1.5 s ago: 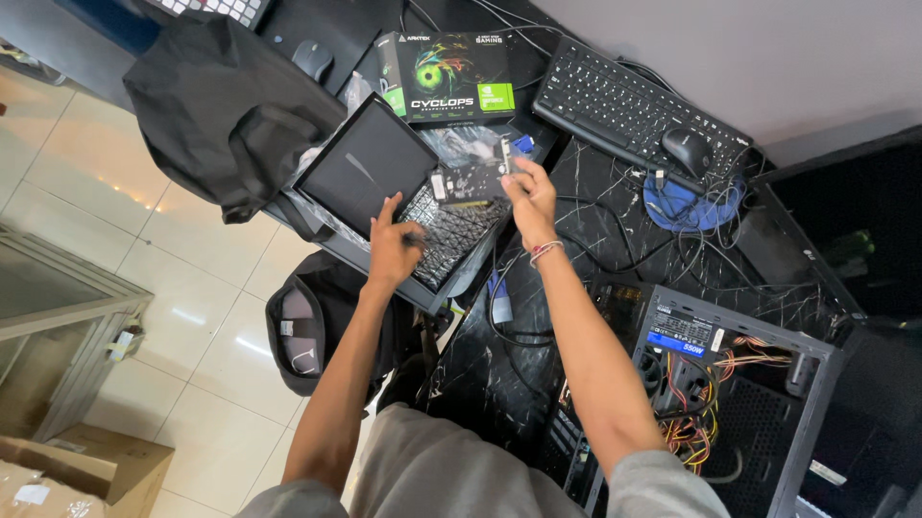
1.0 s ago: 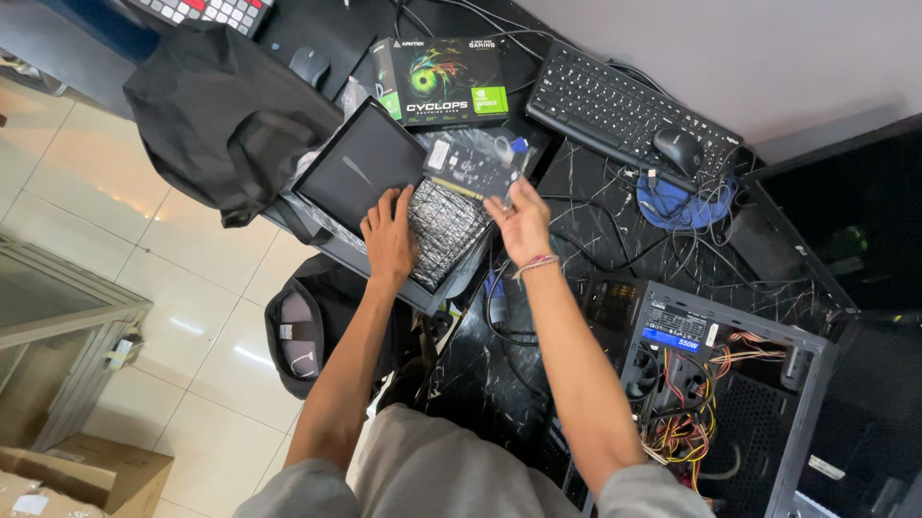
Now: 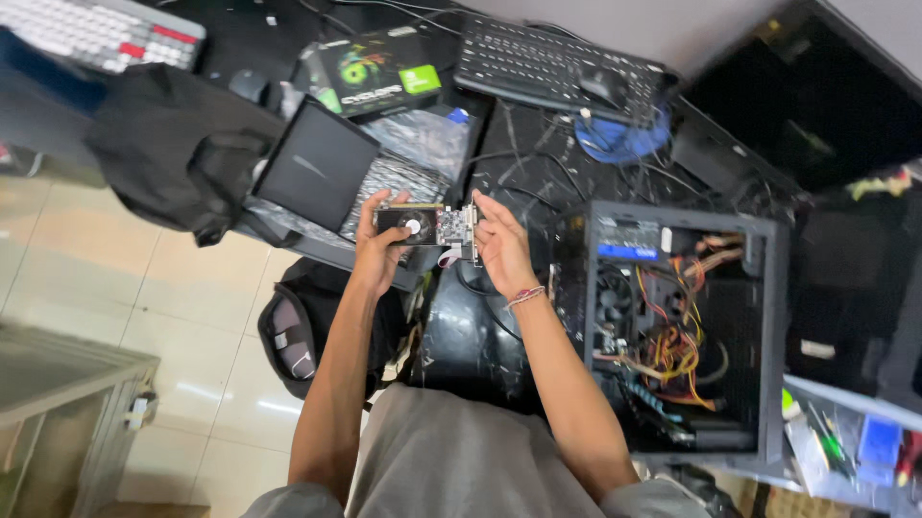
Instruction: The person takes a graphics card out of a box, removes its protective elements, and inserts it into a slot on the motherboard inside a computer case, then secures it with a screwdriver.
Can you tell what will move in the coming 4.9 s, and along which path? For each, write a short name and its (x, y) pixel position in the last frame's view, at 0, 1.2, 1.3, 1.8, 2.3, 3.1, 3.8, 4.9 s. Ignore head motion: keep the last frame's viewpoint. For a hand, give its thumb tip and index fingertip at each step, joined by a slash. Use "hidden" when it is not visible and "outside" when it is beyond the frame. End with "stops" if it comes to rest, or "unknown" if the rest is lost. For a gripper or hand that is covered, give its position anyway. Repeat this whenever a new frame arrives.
graphics card: (426, 226) (656, 307) (679, 327) (694, 362) (661, 369) (659, 348) (533, 310) (443, 219)
left hand: (410, 231)/(391, 193) (652, 356)/(663, 279) (655, 367)/(682, 296) (673, 395)/(698, 338) (645, 384)/(633, 330) (632, 364)/(623, 317) (514, 352)/(490, 314) (307, 200)/(292, 178)
right hand: (483, 225)/(479, 198) (687, 350)/(683, 325) (709, 350)/(702, 327) (742, 345)/(732, 322) (709, 357)/(703, 333) (705, 352)/(703, 328) (569, 302)/(563, 275) (456, 198)/(456, 203)

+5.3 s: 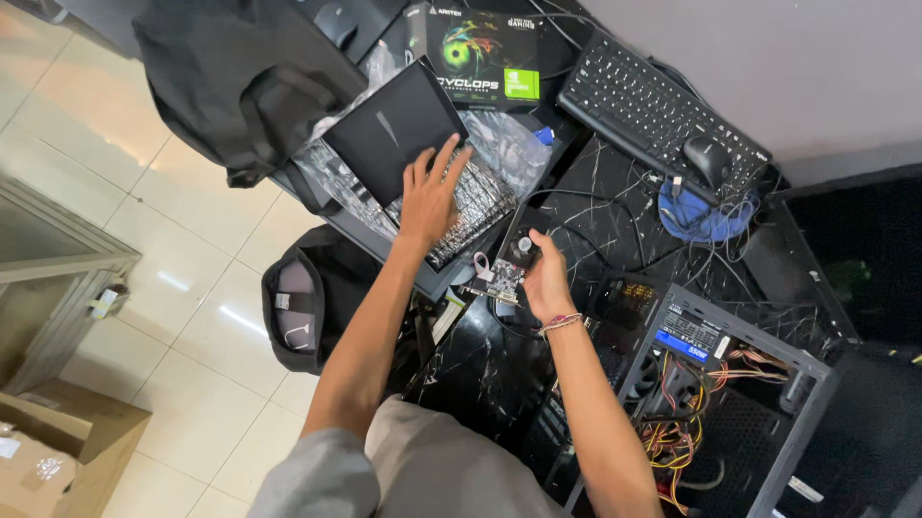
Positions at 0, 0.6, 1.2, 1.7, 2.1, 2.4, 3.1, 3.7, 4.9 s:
silver bubble wrap bag: (467, 206) (431, 209) (403, 226) (422, 218) (474, 214) (464, 233) (469, 224) stops
left hand: (443, 197)/(468, 151) (394, 210)/(397, 206) (372, 230)/(363, 219) (385, 237)/(384, 215) (467, 230)/(456, 183) (443, 180)/(453, 180) (456, 216)/(449, 181) (434, 218)/(458, 187) (438, 217)/(449, 191)
right hand: (532, 231)/(523, 233) (543, 244)/(528, 240) (548, 228)/(519, 238) (537, 234)/(509, 239) (522, 254)/(511, 214) (516, 276)/(511, 247) (513, 270)/(513, 242) (511, 268)/(512, 249) (506, 270)/(504, 244)

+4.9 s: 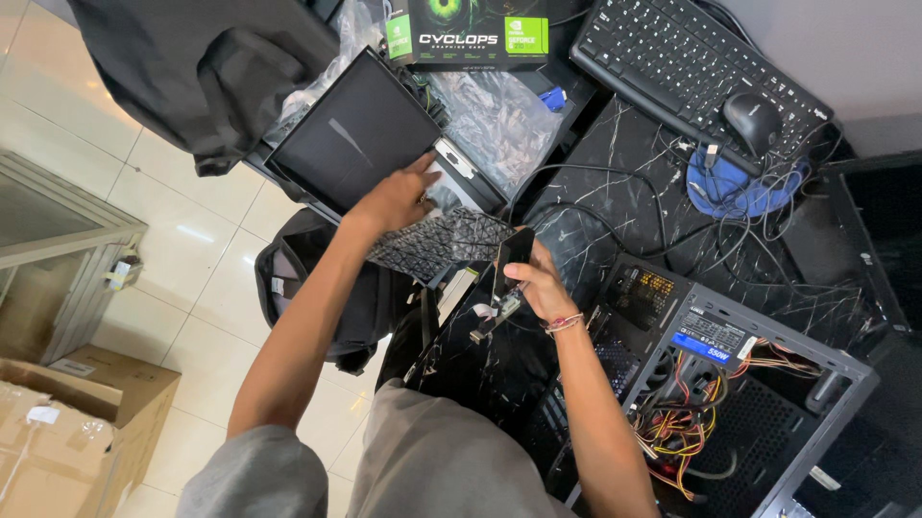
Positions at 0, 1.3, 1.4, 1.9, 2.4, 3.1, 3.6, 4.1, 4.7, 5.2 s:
graphics card: (507, 276) (495, 258) (491, 279) (542, 391) (660, 509) (705, 516) (662, 502) (649, 469) (666, 503) (674, 508)
silver bubble wrap bag: (444, 242) (432, 203) (425, 218) stops
left hand: (430, 208)/(443, 177) (426, 264)/(428, 226) (447, 301)/(443, 257) (532, 466)/(539, 436) outside outside (647, 514)/(672, 499) (641, 494)/(666, 474) (632, 502)/(651, 484) (629, 507)/(647, 494)
right hand: (504, 270)/(503, 238) (525, 255)/(529, 264) (525, 259)/(527, 265) (563, 330)/(549, 335) (683, 451)/(662, 451) (716, 503)/(739, 473) (646, 505)/(650, 486) (644, 475)/(649, 436) (651, 432)/(653, 426) (636, 427)/(641, 408)

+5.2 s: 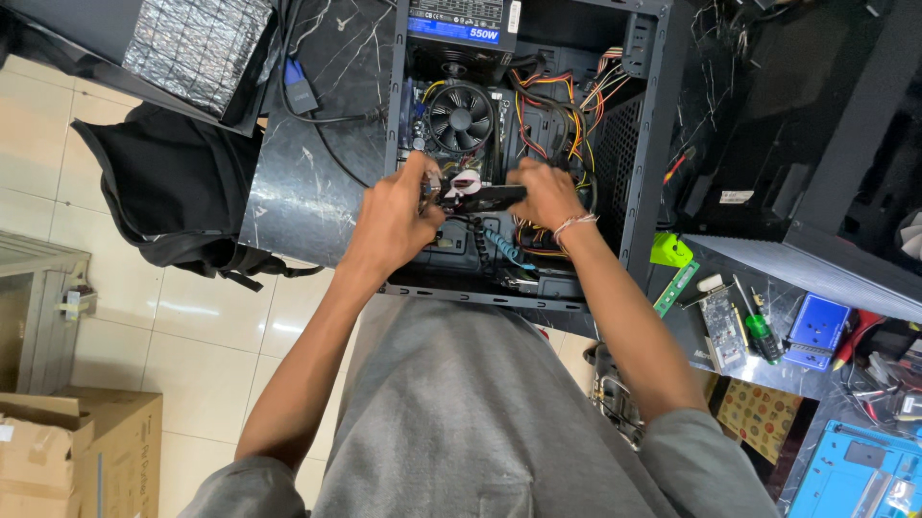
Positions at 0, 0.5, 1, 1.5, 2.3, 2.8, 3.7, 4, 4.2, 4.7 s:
graphics card: (478, 196) (481, 209) (478, 208) (474, 208) (470, 204) (461, 204) (448, 203) (457, 202) (457, 205) (447, 203)
left hand: (430, 212)/(432, 180) (440, 221)/(446, 197) (438, 213)/(440, 193) (442, 215)/(441, 197) (427, 194)/(441, 191) (422, 192)/(433, 183) (403, 229)/(370, 152) (380, 160)/(381, 111) (391, 174)/(387, 114) (418, 196)/(392, 120)
right hand: (512, 212)/(509, 189) (505, 200)/(506, 196) (513, 197)/(537, 189) (502, 195)/(531, 202) (498, 222)/(508, 194) (489, 212)/(484, 198) (484, 218)/(483, 202) (492, 222)/(491, 205) (491, 224)/(489, 209) (474, 217)/(474, 205)

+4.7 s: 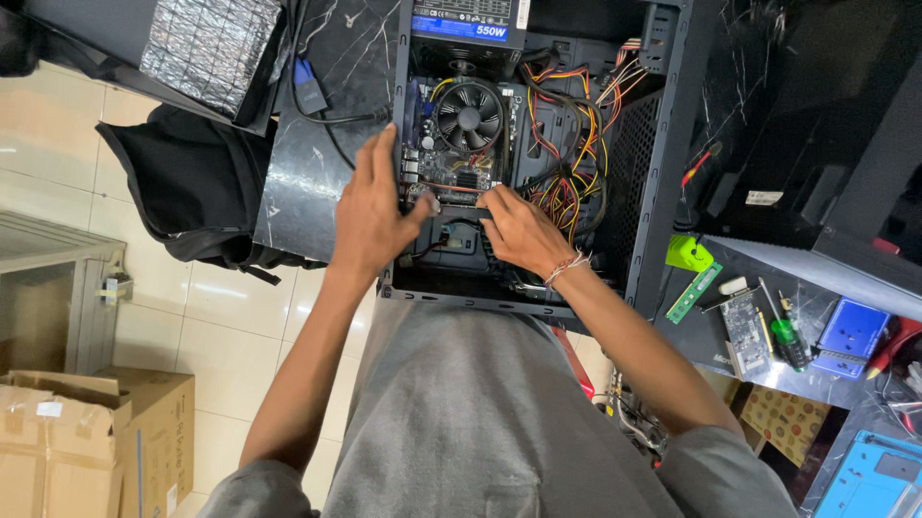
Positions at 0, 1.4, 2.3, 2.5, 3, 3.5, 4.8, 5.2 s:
left hand: (423, 201)/(393, 125) (415, 205)/(426, 198) (433, 204)/(436, 187) stops
right hand: (482, 220)/(482, 207) (488, 219)/(489, 206) (502, 218)/(502, 201) (503, 214)/(503, 203) (506, 193)/(500, 190) (491, 214)/(505, 197) stops

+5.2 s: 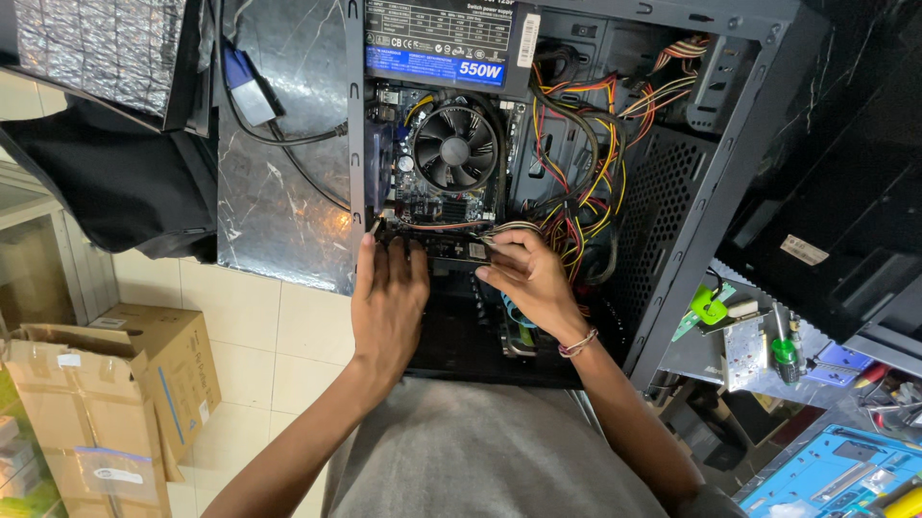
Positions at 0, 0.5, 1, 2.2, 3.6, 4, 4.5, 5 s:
left hand: (404, 264)/(410, 249) (405, 261)/(408, 243) (444, 298)/(424, 250) (445, 298)/(412, 261) (430, 304)/(410, 279) (434, 307)/(410, 276) (440, 311)/(417, 273) (441, 314)/(414, 266)
right hand: (478, 273)/(494, 241) (478, 269)/(495, 238) (477, 271)/(491, 257) (473, 265)/(489, 264) (472, 265)/(483, 265) stops

